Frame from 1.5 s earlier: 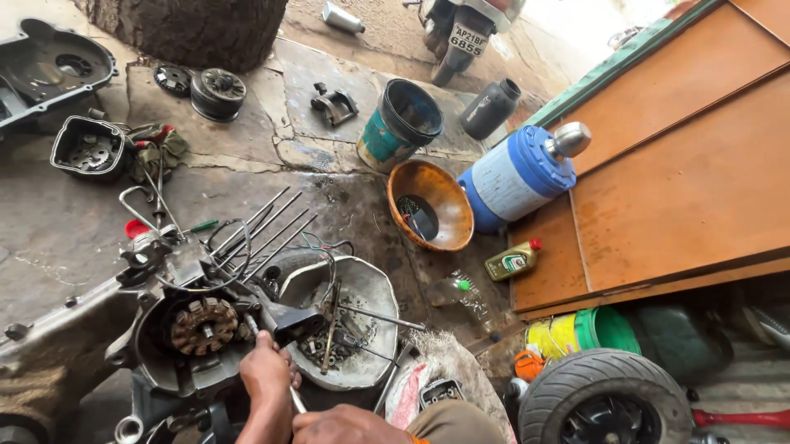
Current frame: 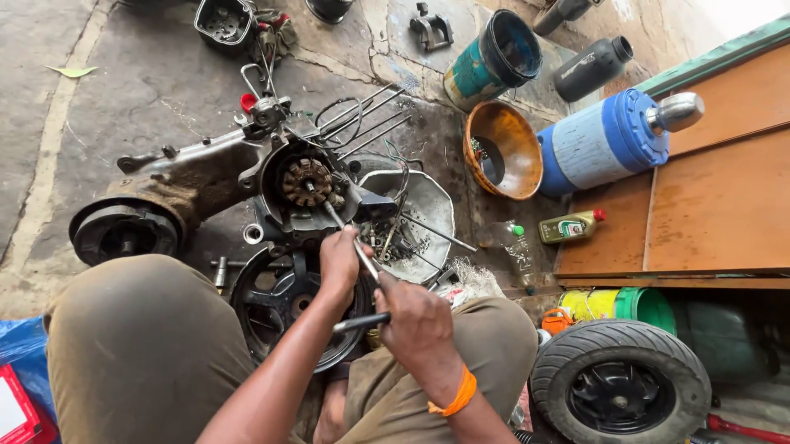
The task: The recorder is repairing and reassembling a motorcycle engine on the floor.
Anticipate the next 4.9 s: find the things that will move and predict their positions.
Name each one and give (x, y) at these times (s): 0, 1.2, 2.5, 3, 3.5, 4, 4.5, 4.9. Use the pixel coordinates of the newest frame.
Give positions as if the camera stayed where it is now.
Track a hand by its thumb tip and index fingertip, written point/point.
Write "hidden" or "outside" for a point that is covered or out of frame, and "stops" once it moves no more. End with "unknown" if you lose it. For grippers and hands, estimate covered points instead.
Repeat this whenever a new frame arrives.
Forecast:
T-handle socket wrench: (365, 261) (363, 275) (383, 216) (371, 198) (373, 196) (376, 196) (372, 213) (382, 221)
left hand: (352, 226)/(368, 238) (338, 220)/(355, 235) (383, 202)/(387, 201) (369, 186)/(377, 188) (372, 188)/(383, 194) (376, 192)/(396, 196) (395, 204)/(389, 223) (388, 218)/(401, 212)
right hand: (379, 291)/(382, 272) (350, 303)/(370, 305) (390, 240)/(390, 214) (384, 225)/(370, 194) (403, 225)/(379, 213) (382, 234)/(379, 216) (394, 279)/(404, 248) (414, 259)/(402, 278)

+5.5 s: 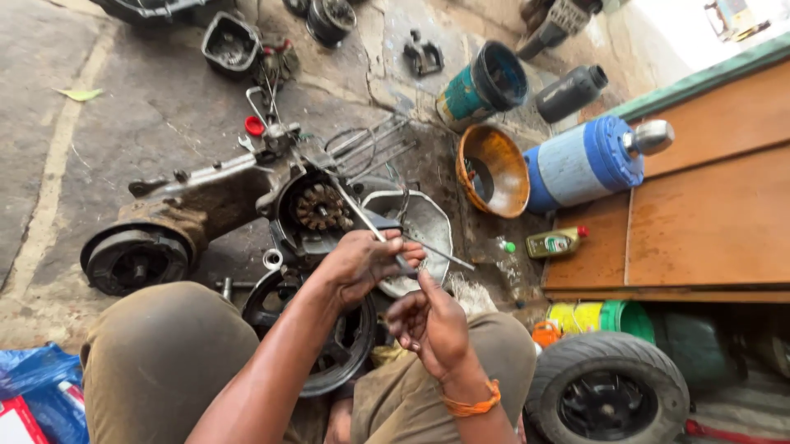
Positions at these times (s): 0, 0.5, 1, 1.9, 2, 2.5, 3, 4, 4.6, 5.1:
T-handle socket wrench: (389, 249) (385, 252) (382, 255) (382, 247) (381, 245) (386, 233) (387, 236) (355, 324) (308, 357) (304, 364)
black wiring cable: (349, 141) (349, 141) (349, 141) (349, 141) (349, 141) (349, 141) (349, 141) (349, 141) (355, 150) (283, 113)
left hand: (398, 239)/(407, 238) (400, 243)/(401, 249) (405, 240)/(398, 257) (377, 229)/(383, 242) (378, 228)/(384, 241) (358, 214)/(354, 229) (302, 182)/(295, 163) (318, 169)/(326, 154) (338, 177)/(331, 153) (292, 131)/(292, 123)
right hand: (415, 296)/(404, 311) (414, 270)/(415, 288) (400, 302)/(409, 255) (394, 263)/(404, 268) (390, 262)/(401, 268) (401, 249)/(404, 249) (391, 249)/(407, 256) (357, 305)/(370, 310) (313, 354)/(317, 344) (302, 343)/(298, 334)

